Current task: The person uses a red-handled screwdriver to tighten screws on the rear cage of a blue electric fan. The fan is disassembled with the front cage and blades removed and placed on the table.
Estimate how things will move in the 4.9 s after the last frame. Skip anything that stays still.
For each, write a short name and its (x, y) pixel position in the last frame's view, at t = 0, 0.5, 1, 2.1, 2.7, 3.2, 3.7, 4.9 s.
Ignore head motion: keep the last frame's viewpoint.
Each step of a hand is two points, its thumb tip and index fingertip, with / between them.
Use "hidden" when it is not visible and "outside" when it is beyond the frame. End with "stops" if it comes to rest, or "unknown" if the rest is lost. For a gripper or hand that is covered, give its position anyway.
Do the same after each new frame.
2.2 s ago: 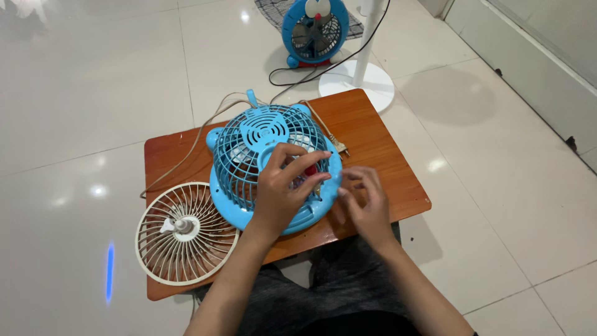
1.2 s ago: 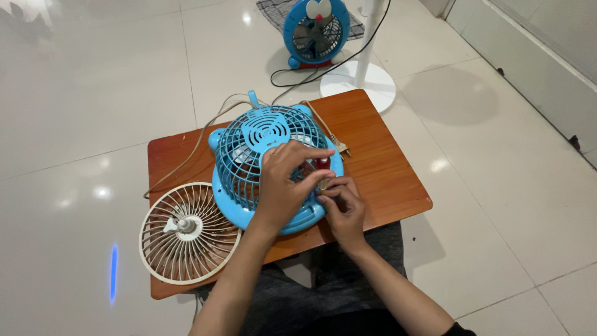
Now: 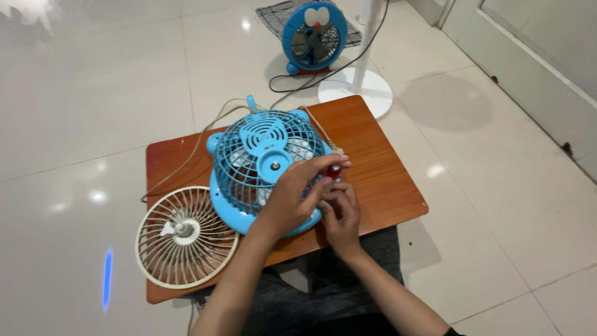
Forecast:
red-handled screwdriver: (331, 175) (329, 174) (335, 175) (330, 176) (325, 182) (327, 181) (334, 178) (317, 176)
left hand: (331, 181)/(342, 159) (344, 183)/(337, 164) (332, 181)/(342, 163) (331, 182)/(338, 166) (339, 191)/(333, 169) (333, 186)/(336, 167) (333, 182)/(345, 167) (330, 178)/(316, 163)

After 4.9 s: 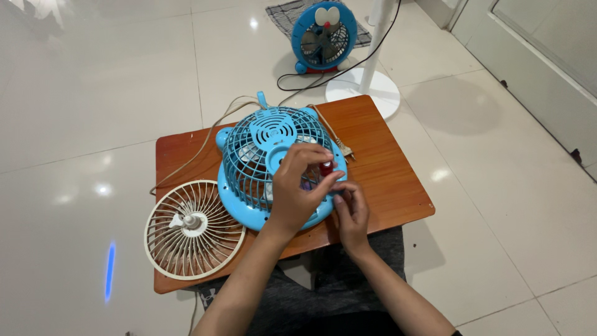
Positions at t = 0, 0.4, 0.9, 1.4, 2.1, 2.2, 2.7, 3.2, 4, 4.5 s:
left hand: (340, 174)/(327, 158) (331, 180)/(344, 160) (347, 179)/(343, 159) (337, 176)/(345, 159) (338, 179)/(331, 153) (334, 179)/(334, 151) (340, 177)/(336, 149) (329, 172)/(340, 154) (344, 177)/(331, 156) (328, 173)/(343, 150)
right hand: (337, 195)/(334, 188) (326, 200)/(327, 197) (324, 202)/(329, 194) (326, 198)/(327, 198) (326, 198)/(331, 195) (326, 199)/(330, 196) (328, 200)/(327, 194) (328, 196)/(327, 192) (328, 197)/(325, 180) (325, 199)/(323, 186)

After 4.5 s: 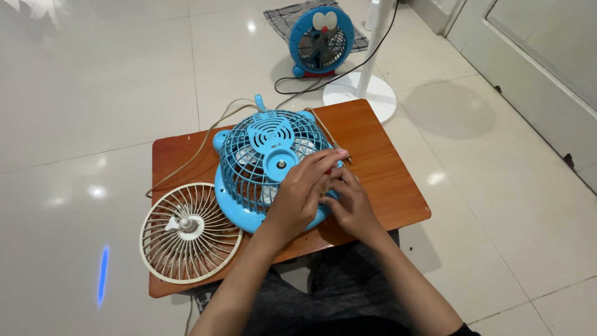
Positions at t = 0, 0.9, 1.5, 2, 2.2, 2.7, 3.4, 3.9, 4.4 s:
left hand: (327, 176)/(342, 153) (336, 179)/(343, 161) (334, 178)/(342, 162) (337, 180)/(327, 161) (328, 177)/(337, 161) (332, 178)/(337, 159) stops
right hand: (323, 201)/(321, 188) (326, 198)/(322, 183) (328, 197)/(322, 183) (326, 196)/(330, 184) (327, 196)/(326, 184) (328, 196)/(328, 179) (331, 195)/(326, 176) (329, 196)/(327, 177) (324, 196)/(326, 183)

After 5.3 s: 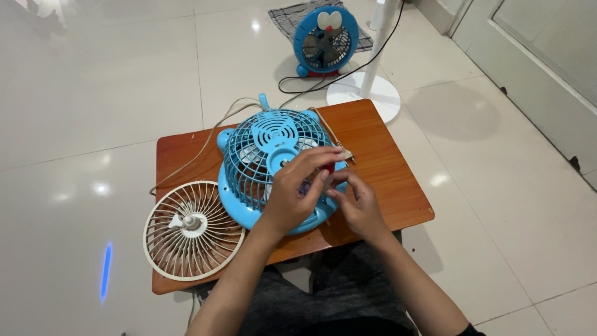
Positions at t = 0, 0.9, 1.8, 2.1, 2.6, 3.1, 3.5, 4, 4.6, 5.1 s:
red-handled screwdriver: (328, 170) (332, 173) (334, 174) (336, 177) (335, 176) (329, 178) (329, 176) (328, 174) (334, 177) (305, 174)
left hand: (328, 173)/(339, 155) (338, 179)/(340, 158) (335, 178)/(346, 158) (344, 184)/(347, 163) (338, 183)/(345, 164) (331, 182)/(342, 163) (335, 183)/(340, 161) (335, 182)/(337, 161) (334, 185)/(343, 164) (312, 176)/(312, 158)
right hand: (329, 192)/(329, 181) (328, 197)/(329, 177) (329, 195)/(328, 181) (328, 196)/(326, 175) (328, 198)/(330, 178) (333, 195)/(329, 179) (330, 197)/(329, 184) (331, 196)/(329, 182) (331, 198)/(330, 181) (342, 187)/(332, 174)

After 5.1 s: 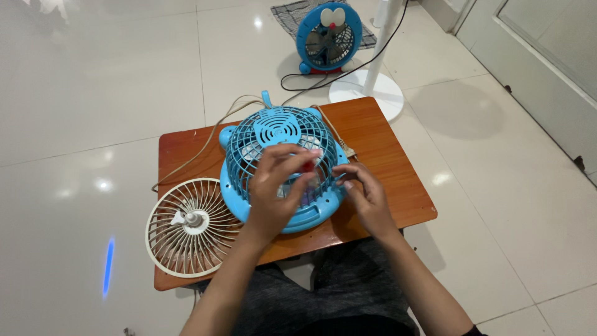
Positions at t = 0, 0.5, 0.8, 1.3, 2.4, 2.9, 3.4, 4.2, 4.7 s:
red-handled screwdriver: (309, 171) (243, 192) (253, 200) (253, 202) (264, 199) (265, 199) (266, 198) (266, 197) hidden
left hand: (316, 172)/(316, 154) (245, 195)/(241, 171) (257, 202)/(254, 180) (260, 202)/(253, 185) (265, 198)/(271, 186) (268, 199)/(272, 188) (264, 197)/(259, 190) (268, 174)/(286, 180) (262, 191)/(268, 190)
right hand: (345, 184)/(335, 171) (312, 205)/(318, 182) (307, 207)/(313, 179) (306, 206)/(312, 178) (265, 219)/(269, 202) (267, 223)/(269, 190) (273, 220)/(268, 186) (289, 172)/(275, 145) (287, 166)/(271, 139)

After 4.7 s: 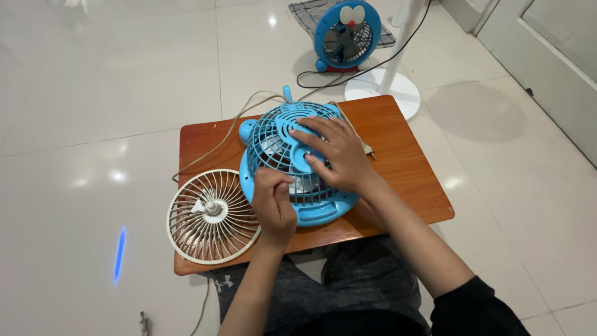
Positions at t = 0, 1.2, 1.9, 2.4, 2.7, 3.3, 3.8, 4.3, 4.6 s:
red-handled screwdriver: hidden (281, 187) (281, 189) (275, 194) (271, 195) (278, 197) (272, 192) (266, 191) (276, 194)
left hand: (282, 181)/(288, 181) (291, 187)/(291, 183) (281, 190)/(284, 180) (285, 195)/(280, 182) (285, 190)/(273, 181) (281, 197)/(289, 182) (276, 191)/(281, 174) (277, 192)/(271, 172) (293, 199)/(283, 175)
right hand: (306, 158)/(292, 131) (305, 203)/(282, 144) (303, 203)/(282, 144) (303, 204)/(282, 146) (302, 204)/(281, 147) (302, 205)/(281, 147) (301, 206)/(280, 148) (299, 205)/(280, 151) (289, 202)/(267, 169)

